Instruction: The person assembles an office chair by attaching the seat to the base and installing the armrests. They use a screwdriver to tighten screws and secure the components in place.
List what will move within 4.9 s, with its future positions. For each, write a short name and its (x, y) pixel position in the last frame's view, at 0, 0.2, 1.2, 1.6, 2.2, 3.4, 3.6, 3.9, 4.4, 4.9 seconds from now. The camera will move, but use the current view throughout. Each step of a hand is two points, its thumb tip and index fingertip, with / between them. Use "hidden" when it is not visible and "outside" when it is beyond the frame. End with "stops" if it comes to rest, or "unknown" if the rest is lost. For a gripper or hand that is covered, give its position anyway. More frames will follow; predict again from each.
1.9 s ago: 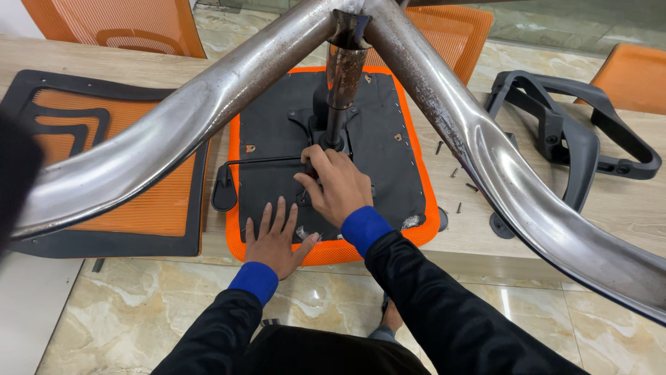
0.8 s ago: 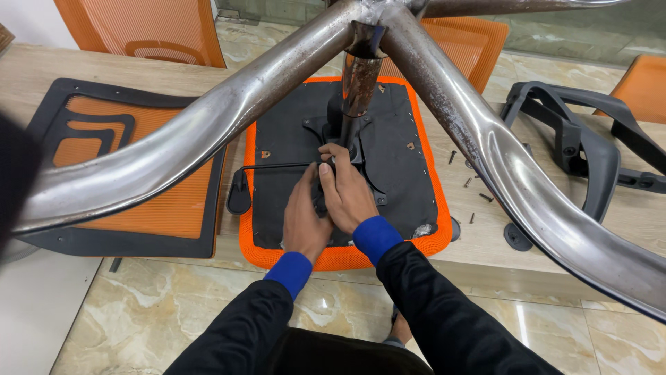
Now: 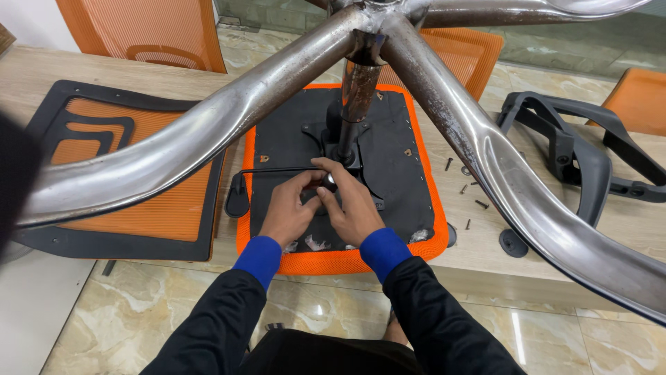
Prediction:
screwdriver with red and black handle: (327, 182) (325, 184) (328, 180) (325, 183) (330, 189) (325, 175) (332, 173) (299, 183) (331, 175) (339, 208)
left hand: (326, 193)/(326, 172) (323, 201)/(320, 178) (322, 267)/(307, 222) (320, 265)/(305, 221) (320, 280)/(306, 221) (320, 282)/(306, 222) (321, 283)/(306, 222) (320, 283)/(302, 227) (320, 281)/(306, 222) (322, 283)/(305, 222)
right hand: (319, 190)/(316, 158) (322, 192)/(321, 171) (325, 193)/(323, 164) (318, 189)/(323, 168) (323, 195)/(328, 171) (301, 159)/(322, 179) (314, 149)/(332, 172) (279, 159)/(284, 183) (317, 180)/(329, 182) (336, 218)/(348, 216)

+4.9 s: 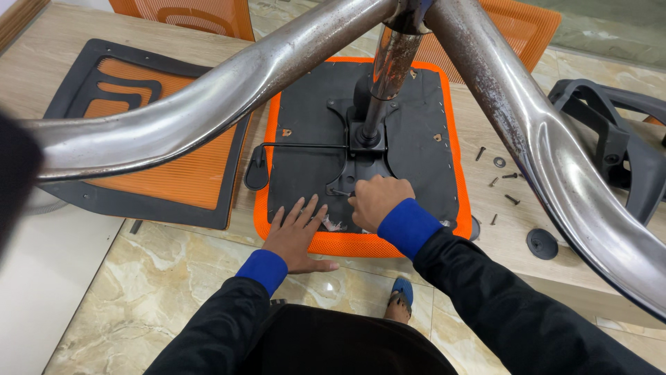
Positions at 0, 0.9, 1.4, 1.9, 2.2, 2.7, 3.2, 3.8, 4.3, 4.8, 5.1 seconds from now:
screwdriver with red and black handle: (359, 196) (363, 205) (361, 205) (364, 207) (378, 213) (404, 211) (399, 200) (404, 206) (414, 204) (437, 175) (430, 176)
left hand: (336, 271)/(323, 207) (336, 269)/(324, 206) (336, 268)/(324, 206) (335, 267)/(324, 206) (336, 262)/(323, 208) (337, 266)/(323, 209) (349, 264)/(322, 207) (350, 267)/(324, 208) (327, 274)/(321, 207) (336, 260)/(324, 208) (347, 237)/(326, 192)
right hand: (355, 206)/(368, 205) (361, 213)/(378, 207) (362, 196)/(371, 211) (364, 203)/(380, 217) (371, 222)/(390, 222) (399, 219)/(413, 228) (404, 219)/(410, 204) (410, 218)/(415, 200) (419, 199)/(451, 182) (440, 173)/(461, 146) (431, 176)/(448, 148)

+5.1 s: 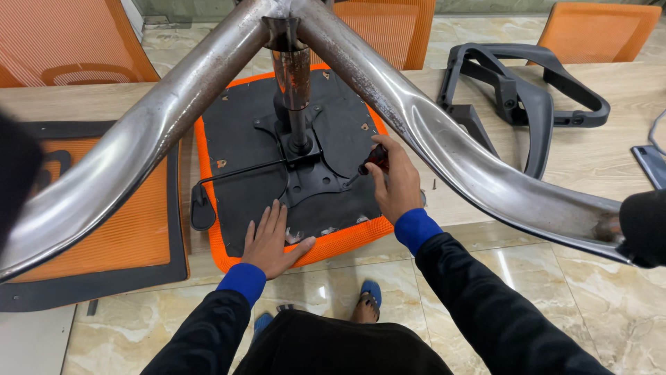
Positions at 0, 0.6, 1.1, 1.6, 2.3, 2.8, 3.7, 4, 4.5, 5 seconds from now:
screwdriver with red and black handle: (367, 166) (363, 163) (361, 160) (362, 159) (363, 154) (363, 159) (357, 157) (361, 156) (361, 159) (364, 164)
right hand: (369, 165)/(375, 137) (361, 163)/(365, 136) (358, 163)/(359, 135) (360, 164)/(362, 136) (360, 154)/(365, 127) (365, 159)/(367, 132) (361, 156)/(359, 133) (362, 149)/(364, 120) (361, 160)/(364, 132) (365, 166)/(370, 148)

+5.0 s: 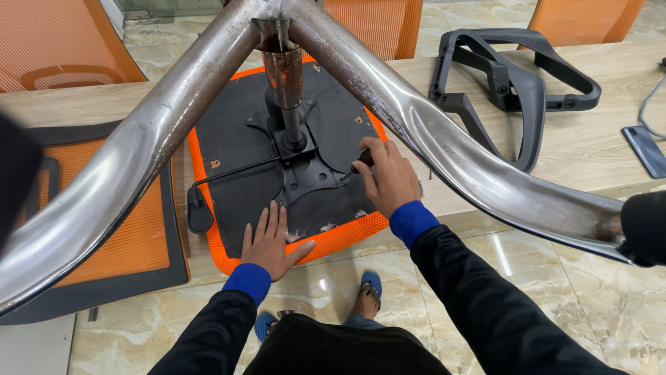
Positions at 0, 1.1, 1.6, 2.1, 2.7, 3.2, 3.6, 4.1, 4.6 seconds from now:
screwdriver with red and black handle: (360, 164) (352, 157) (358, 156) (363, 165) (370, 173) (371, 175) (369, 177) (364, 176) (352, 170)
right hand: (360, 166)/(365, 148) (347, 155)/(343, 130) (355, 160)/(362, 146) (352, 167)/(375, 162) (370, 178)/(382, 168) (373, 157)/(388, 170) (376, 186)/(381, 175) (366, 181)/(376, 171) (359, 171)/(363, 160)

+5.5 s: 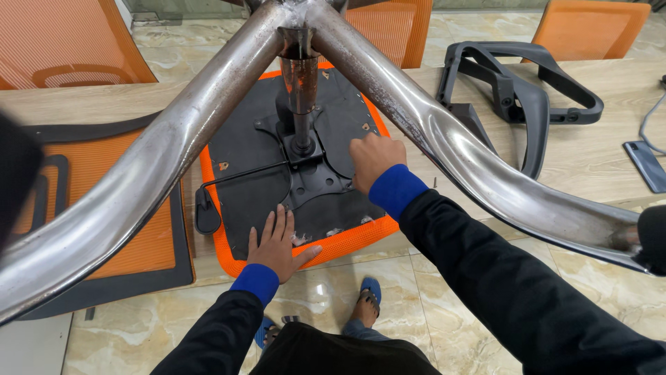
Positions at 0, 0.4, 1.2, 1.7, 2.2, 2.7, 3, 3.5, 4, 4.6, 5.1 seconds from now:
screwdriver with red and black handle: (359, 173) (362, 173) (366, 176) (365, 174) (365, 170) (372, 168) (366, 170) (364, 169) (364, 171) (362, 168) (362, 163)
right hand: (363, 172)/(364, 160) (358, 163)/(374, 164) (367, 176)/(385, 174) (365, 160)/(382, 167) (363, 163)/(384, 162) (380, 169)/(379, 157) (363, 160)/(384, 160) (359, 158)/(378, 159) (365, 172)/(379, 163) (354, 159)/(377, 159) (356, 167)/(366, 155)

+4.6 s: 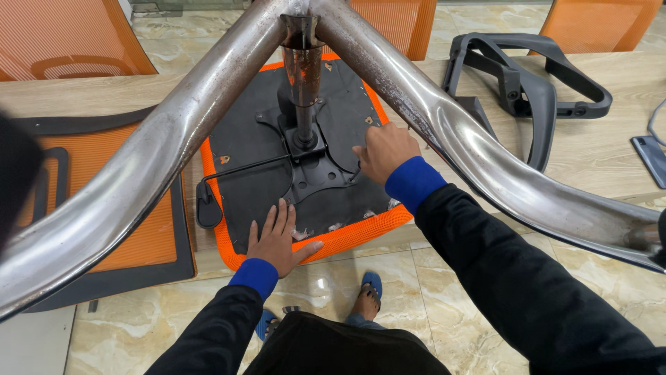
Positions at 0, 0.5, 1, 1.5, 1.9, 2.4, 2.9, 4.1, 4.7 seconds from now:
screwdriver with red and black handle: (364, 161) (365, 157) (365, 154) (370, 153) (374, 157) (375, 157) (393, 207) (423, 200) (450, 232)
left hand: (319, 245)/(291, 206) (319, 245)/(292, 206) (320, 244)/(291, 206) (320, 244)/(292, 206) (320, 245)/(292, 207) (319, 246)/(292, 207) (320, 243)/(292, 204) (367, 258)/(329, 219) (371, 277)/(341, 237)
right hand: (356, 152)/(379, 152) (359, 160)/(369, 148) (366, 156)/(367, 138) (367, 155)/(373, 124) (376, 151)/(379, 137) (368, 149)/(382, 138) (400, 225)/(410, 220) (429, 221)/(434, 212) (451, 257)/(457, 248)

